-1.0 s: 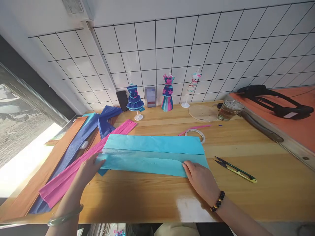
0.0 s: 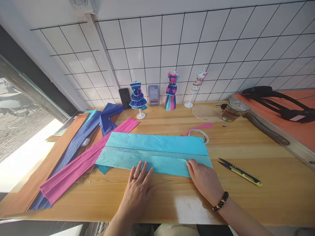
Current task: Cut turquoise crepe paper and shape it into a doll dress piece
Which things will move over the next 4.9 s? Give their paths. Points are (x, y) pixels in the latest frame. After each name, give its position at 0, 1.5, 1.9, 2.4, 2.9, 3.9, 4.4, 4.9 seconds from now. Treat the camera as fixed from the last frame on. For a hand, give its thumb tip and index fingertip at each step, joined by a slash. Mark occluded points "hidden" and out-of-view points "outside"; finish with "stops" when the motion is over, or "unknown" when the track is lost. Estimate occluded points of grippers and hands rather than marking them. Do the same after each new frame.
left hand: (152, 184)/(154, 169) (152, 186)/(156, 172) (152, 186)/(157, 172) (152, 186)/(157, 172) (152, 186)/(156, 173) (145, 164)/(141, 156) (115, 163)/(112, 161) (105, 161)/(103, 152)
right hand: (188, 164)/(192, 167) (179, 171)/(176, 161) (186, 162)/(182, 156) (187, 162)/(183, 155) (186, 164)/(183, 157) (187, 169)/(181, 160) (187, 167)/(181, 159) (186, 167)/(180, 160)

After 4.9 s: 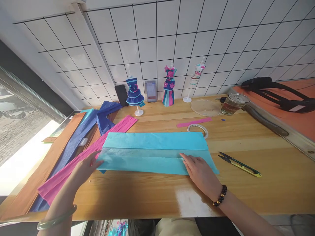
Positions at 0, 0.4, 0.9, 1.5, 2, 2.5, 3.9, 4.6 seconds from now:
left hand: (103, 160)/(101, 152) (102, 162)/(99, 154) (101, 162)/(99, 154) (101, 161)/(99, 155) (156, 179)/(156, 164) (167, 184)/(164, 166) (167, 185)/(161, 164) (163, 184)/(163, 178)
right hand: (185, 162)/(180, 155) (184, 161)/(181, 155) (186, 162)/(182, 156) (192, 162)/(183, 155) (191, 163)/(183, 157) (170, 177)/(164, 174) (171, 178)/(167, 177) (172, 177)/(165, 174)

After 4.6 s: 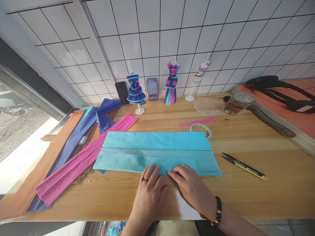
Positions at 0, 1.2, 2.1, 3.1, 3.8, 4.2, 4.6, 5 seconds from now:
yellow and black thread snips: (245, 167) (228, 159) (175, 177) (180, 177) (180, 174) (175, 168) (175, 163) (177, 166)
right hand: (174, 178)/(167, 175) (230, 159)/(225, 149) (175, 179)/(170, 171) (180, 179)/(175, 172) (179, 175)/(175, 168) (174, 169)/(170, 162) (174, 164)/(171, 158) (176, 167)/(172, 160)

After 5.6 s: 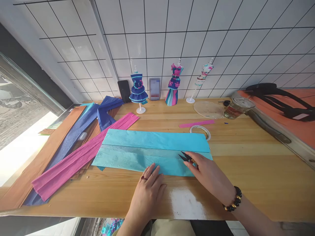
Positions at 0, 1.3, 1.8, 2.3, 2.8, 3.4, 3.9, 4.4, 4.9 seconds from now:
yellow and black thread snips: (190, 160) (192, 204) (182, 194) (181, 194) (194, 192) (199, 163) (178, 197) (178, 196) (189, 199)
left hand: (162, 184)/(164, 178) (162, 183)/(164, 177) (161, 183)/(164, 177) (161, 183)/(164, 177) (161, 183)/(164, 175) (163, 185)/(166, 177) (164, 184)/(166, 176) (165, 184)/(166, 177) (161, 183)/(160, 170)
right hand: (186, 163)/(184, 155) (183, 185)/(180, 202) (179, 193)/(169, 182) (187, 200)/(174, 188) (198, 195)/(186, 181) (196, 165)/(194, 163) (183, 195)/(170, 180) (184, 194)/(172, 184) (198, 200)/(184, 185)

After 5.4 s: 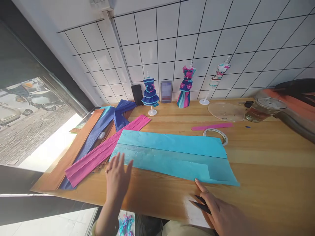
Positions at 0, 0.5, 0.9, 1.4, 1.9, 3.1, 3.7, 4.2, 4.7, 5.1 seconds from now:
yellow and black thread snips: (202, 205) (203, 205) (202, 205) (222, 178) (213, 172) (186, 191) (199, 201) (219, 204) (184, 191) (228, 197)
left hand: (130, 162)/(125, 154) (112, 154)/(109, 151) (111, 155)/(108, 149) (111, 155)/(108, 150) (111, 155)/(108, 151) (179, 192)/(181, 175) (174, 190)/(180, 175) stops
right hand: (212, 207)/(197, 184) (211, 207)/(197, 182) (212, 207)/(196, 184) (215, 179)/(215, 174) (210, 173)/(209, 172) (191, 189)/(180, 178) (205, 199)/(194, 190) (234, 210)/(215, 186) (192, 190)/(182, 180) (239, 202)/(222, 183)

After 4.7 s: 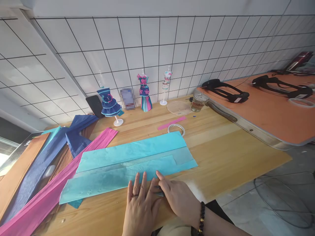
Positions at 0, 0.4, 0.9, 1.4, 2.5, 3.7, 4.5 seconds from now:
turquoise crepe paper sheet: (138, 163) (138, 162) (139, 162) (148, 164) stops
yellow and black thread snips: (162, 192) (194, 178) (191, 178) (201, 169) (194, 195) (202, 185) (203, 184)
left hand: (154, 196)/(156, 179) (153, 196)/(155, 180) (155, 198)/(156, 180) (169, 193)/(165, 180) (167, 193)/(166, 179) stops
right hand: (168, 188)/(158, 182) (201, 178)/(188, 169) (195, 173)/(191, 175) (209, 167)/(199, 167) (184, 178)/(178, 192) (193, 171)/(187, 179) (196, 171)/(189, 180)

